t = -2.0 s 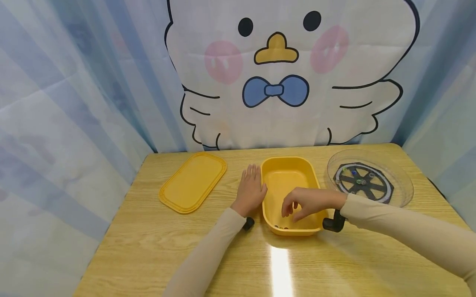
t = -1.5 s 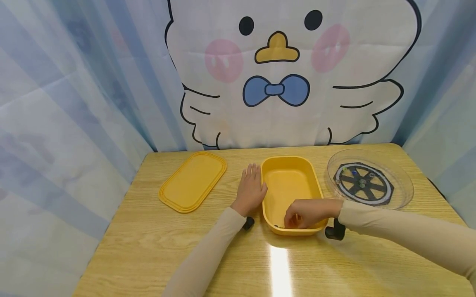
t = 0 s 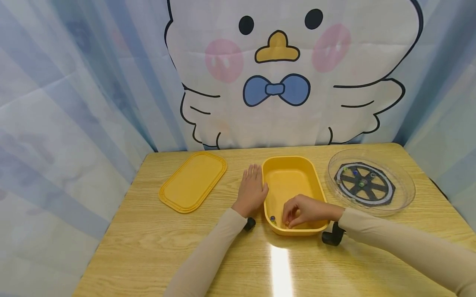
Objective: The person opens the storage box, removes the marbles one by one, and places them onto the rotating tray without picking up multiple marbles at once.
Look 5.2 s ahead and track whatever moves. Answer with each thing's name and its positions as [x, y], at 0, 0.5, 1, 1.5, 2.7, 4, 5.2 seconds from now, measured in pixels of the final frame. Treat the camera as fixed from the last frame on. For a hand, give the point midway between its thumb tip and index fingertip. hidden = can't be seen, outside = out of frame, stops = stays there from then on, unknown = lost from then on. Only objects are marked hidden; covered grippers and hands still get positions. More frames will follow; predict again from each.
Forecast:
red-orange marble: [287, 223] [289, 212] [304, 195] [341, 172] [366, 166] [363, 168] hidden
right hand: [286, 226] [288, 212] [305, 194] [341, 172] [364, 165] [361, 167] [339, 147]

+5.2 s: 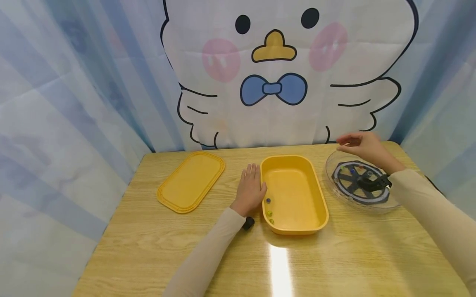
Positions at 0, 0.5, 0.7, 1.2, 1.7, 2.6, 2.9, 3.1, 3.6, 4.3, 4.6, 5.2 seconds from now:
blue marble: [269, 200] [269, 200] [269, 200] [269, 200] [269, 200] [268, 201] [269, 199] [272, 195] [277, 185] [302, 167] [314, 161] [342, 155]
right hand: [336, 146] [292, 167] [281, 177] [270, 193] [269, 198] [268, 201] [271, 198] [273, 196] [278, 187] [301, 168] [312, 162] [339, 157]

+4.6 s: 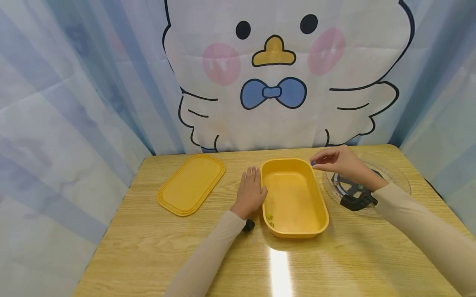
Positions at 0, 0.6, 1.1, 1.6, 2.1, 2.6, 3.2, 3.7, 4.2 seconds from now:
blue marble: [313, 163] [341, 157] [356, 162] [362, 167] [354, 175] [351, 182] [350, 184] stops
right hand: [312, 165] [339, 159] [354, 163] [361, 168] [353, 175] [349, 183] [349, 185] [353, 174] [336, 167]

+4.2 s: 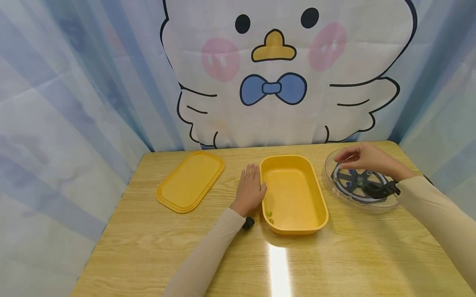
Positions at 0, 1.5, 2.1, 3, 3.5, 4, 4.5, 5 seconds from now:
yellow-green marble: [270, 214] [270, 214] [271, 214] [272, 216] [272, 213] [274, 203] [280, 190] [295, 173]
right hand: [336, 164] [273, 207] [270, 214] [272, 217] [272, 215] [273, 204] [278, 190] [295, 175]

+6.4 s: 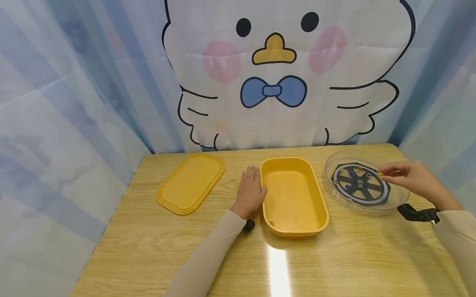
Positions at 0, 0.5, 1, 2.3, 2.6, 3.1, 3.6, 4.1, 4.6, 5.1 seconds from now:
yellow-green marble: [380, 174] [380, 184] [374, 191] stops
right hand: [379, 176] [378, 185] [373, 191] [372, 173] [345, 173] [299, 187] [280, 205] [274, 218] [273, 223] [275, 227]

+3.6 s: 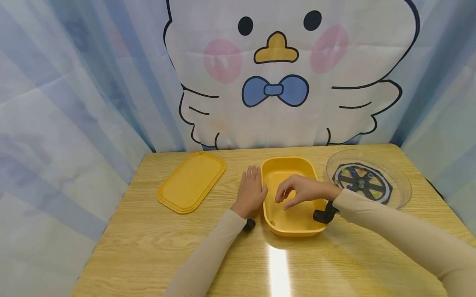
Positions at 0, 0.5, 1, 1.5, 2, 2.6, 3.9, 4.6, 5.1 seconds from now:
green glass marble: [272, 222] [272, 222] [272, 222] [274, 223] [276, 223] [276, 215] [333, 177] [369, 159] [373, 162]
right hand: [281, 204] [275, 218] [274, 223] [276, 227] [277, 229] [275, 216] [332, 178] [368, 161] [371, 162]

